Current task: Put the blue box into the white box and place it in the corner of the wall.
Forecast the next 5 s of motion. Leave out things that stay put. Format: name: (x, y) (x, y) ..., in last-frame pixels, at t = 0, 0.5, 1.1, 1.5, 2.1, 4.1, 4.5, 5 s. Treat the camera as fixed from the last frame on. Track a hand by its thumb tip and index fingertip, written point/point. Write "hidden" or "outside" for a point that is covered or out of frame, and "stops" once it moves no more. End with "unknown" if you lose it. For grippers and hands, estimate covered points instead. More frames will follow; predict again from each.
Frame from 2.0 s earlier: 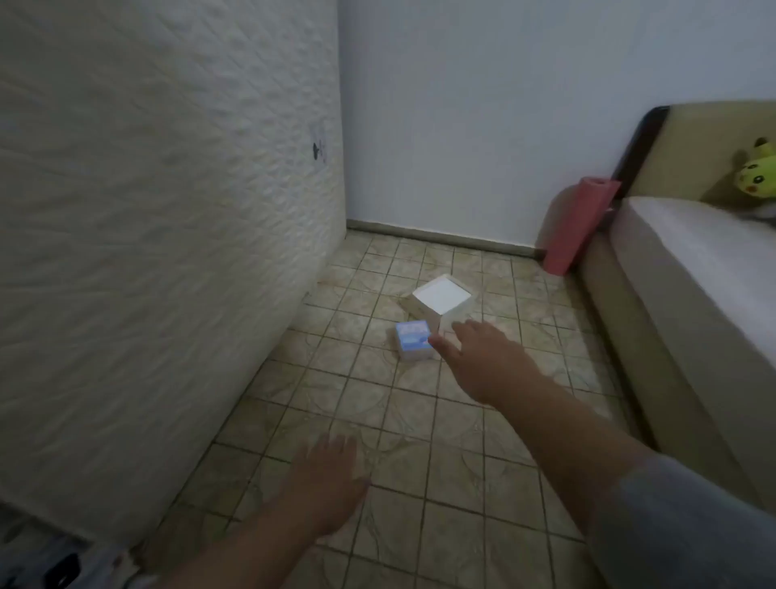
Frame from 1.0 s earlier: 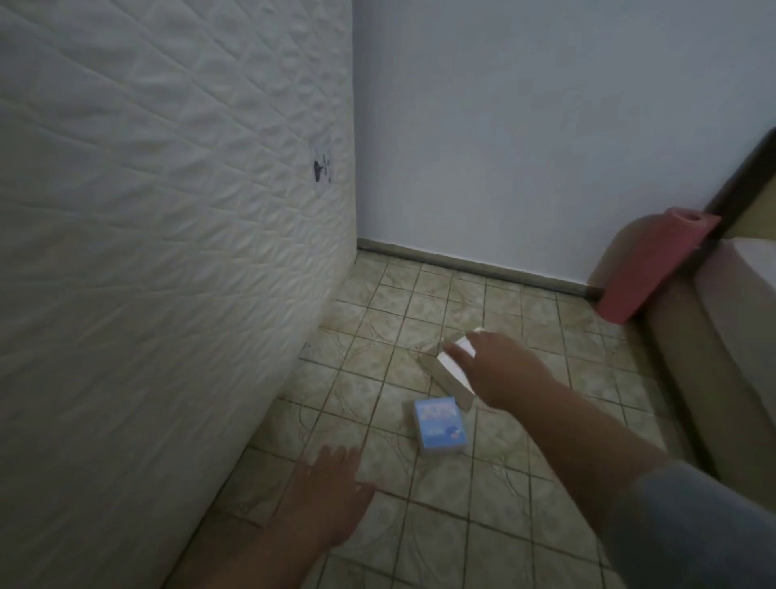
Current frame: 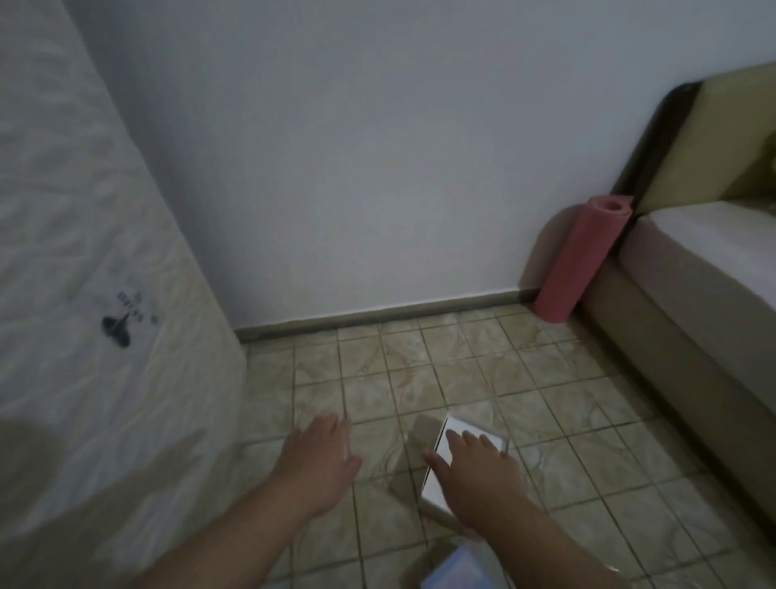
white cardboard box: (464, 468) (464, 468) (464, 468) (464, 468) (461, 468) hidden (339, 323) (312, 339)
left hand: (362, 446)/(348, 409) (386, 347)/(391, 328) (468, 279)/(484, 270) (471, 348)/(491, 340) (478, 429)/(496, 416) unknown
right hand: (432, 458)/(432, 436) (474, 274)/(496, 286) (437, 372)/(457, 392) (481, 443)/(516, 472) (456, 494)/(477, 519) unknown

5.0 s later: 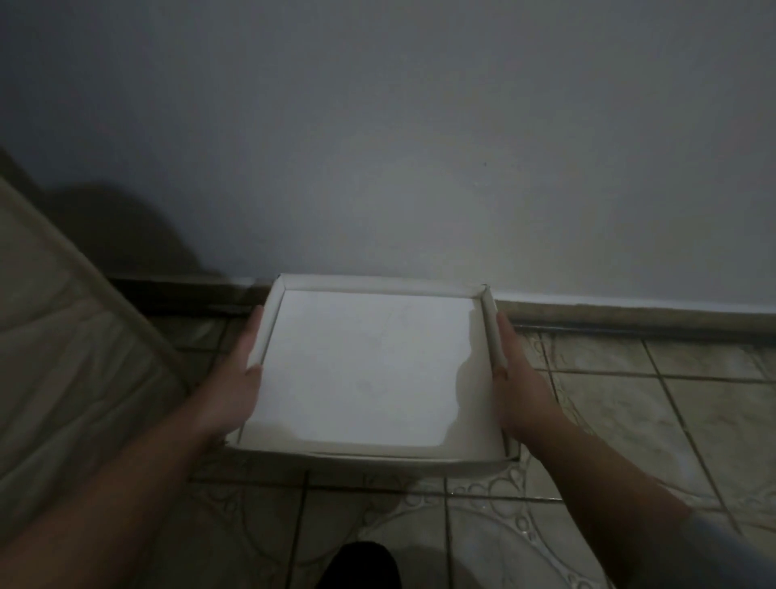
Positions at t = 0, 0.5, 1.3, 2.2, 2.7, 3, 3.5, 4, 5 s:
white cardboard box: (376, 370) (377, 398) hidden hidden hidden hidden hidden hidden (385, 410)
left hand: (262, 358)/(262, 304) (275, 384)/(274, 334) outside unknown
right hand: (493, 359)/(498, 305) (487, 387)/(498, 338) unknown

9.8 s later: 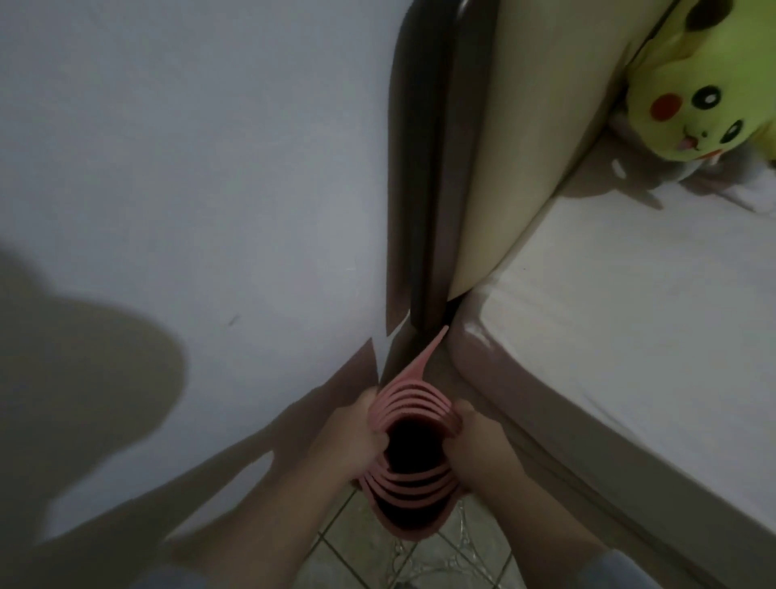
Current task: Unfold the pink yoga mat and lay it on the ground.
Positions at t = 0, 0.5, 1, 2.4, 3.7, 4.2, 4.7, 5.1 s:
pink yoga mat: (413, 455) outside outside hidden hidden hidden outside outside
left hand: (383, 431)/(389, 394) outside unknown
right hand: (453, 438)/(444, 416) outside unknown

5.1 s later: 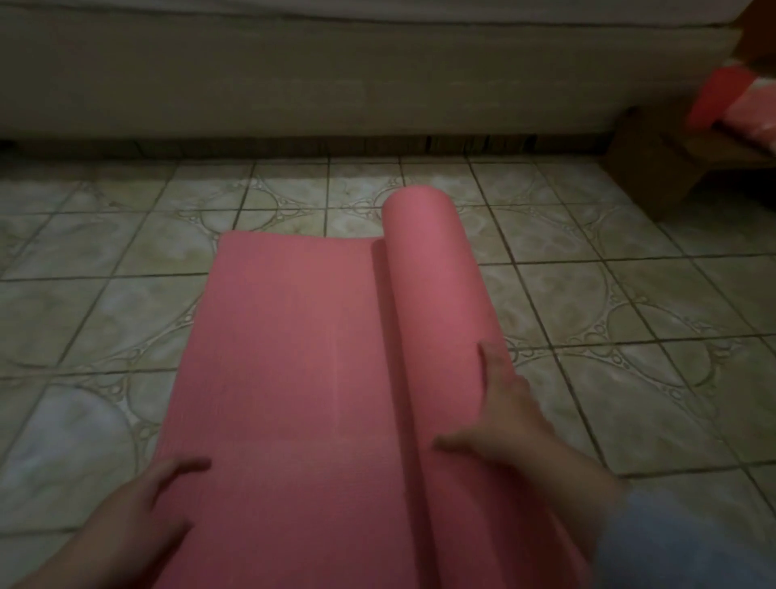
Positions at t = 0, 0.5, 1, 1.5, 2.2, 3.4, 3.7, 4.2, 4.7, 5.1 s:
pink yoga mat: (358, 401) (334, 422) (338, 422) (297, 434) (343, 431) (305, 432) (282, 436) (332, 433) (295, 437) (302, 436)
left hand: (184, 539)/(214, 470) (261, 464)/(245, 407) (396, 496)/(350, 424) (331, 516)/(297, 447) (403, 482)/(366, 429) (401, 487)/(357, 428) (356, 492)/(307, 433) (402, 489)/(352, 422) (346, 500)/(299, 439) (373, 483)/(306, 431)
right hand: (425, 443)/(485, 335) (410, 491)/(468, 371) (434, 456)/(485, 350) (405, 483)/(453, 365) (490, 445)/(535, 346) (426, 465)/(451, 356) (432, 476)/(462, 361) (537, 427)/(586, 367) (498, 435)/(538, 370) (567, 421)/(609, 388)

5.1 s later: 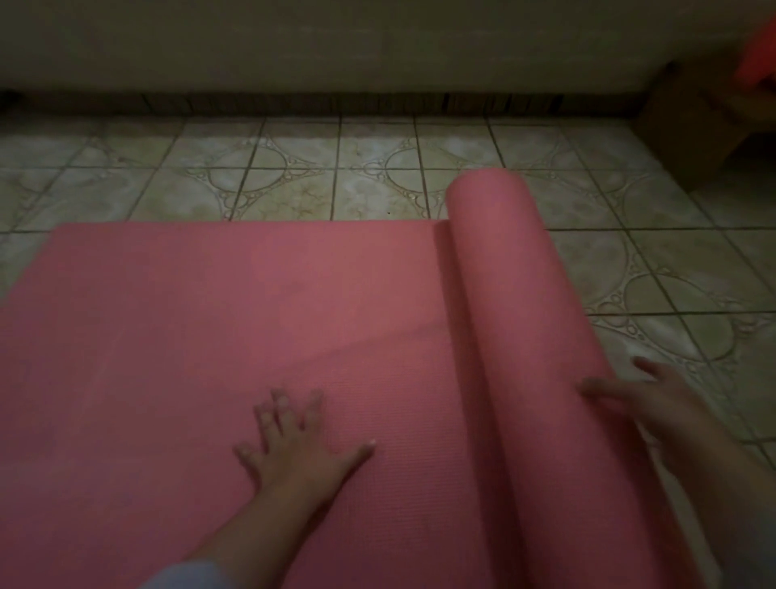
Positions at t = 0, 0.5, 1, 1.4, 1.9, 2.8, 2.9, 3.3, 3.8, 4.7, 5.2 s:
pink yoga mat: (303, 389) (311, 391) (272, 394) (313, 396) (312, 387) (322, 399) (322, 400) (323, 396) (305, 400) (340, 397) (358, 398)
left hand: (372, 437)/(309, 386) (414, 459)/(371, 388) (342, 464)/(305, 397) (411, 443)/(363, 386) (413, 460)/(352, 386) (358, 474)/(307, 391) (363, 459)/(309, 386) (406, 463)/(342, 379) (355, 466)/(291, 381) (418, 484)/(367, 386) (393, 487)/(340, 388)
right hand: (575, 385)/(622, 355) (545, 401)/(601, 327) (472, 406)/(526, 326) (542, 398)/(610, 341) (534, 426)/(573, 339) (539, 385)/(613, 334) (513, 409)/(579, 334) (567, 412)/(597, 326) (517, 412)/(548, 322) (615, 410)/(661, 316) (675, 413)/(739, 349)

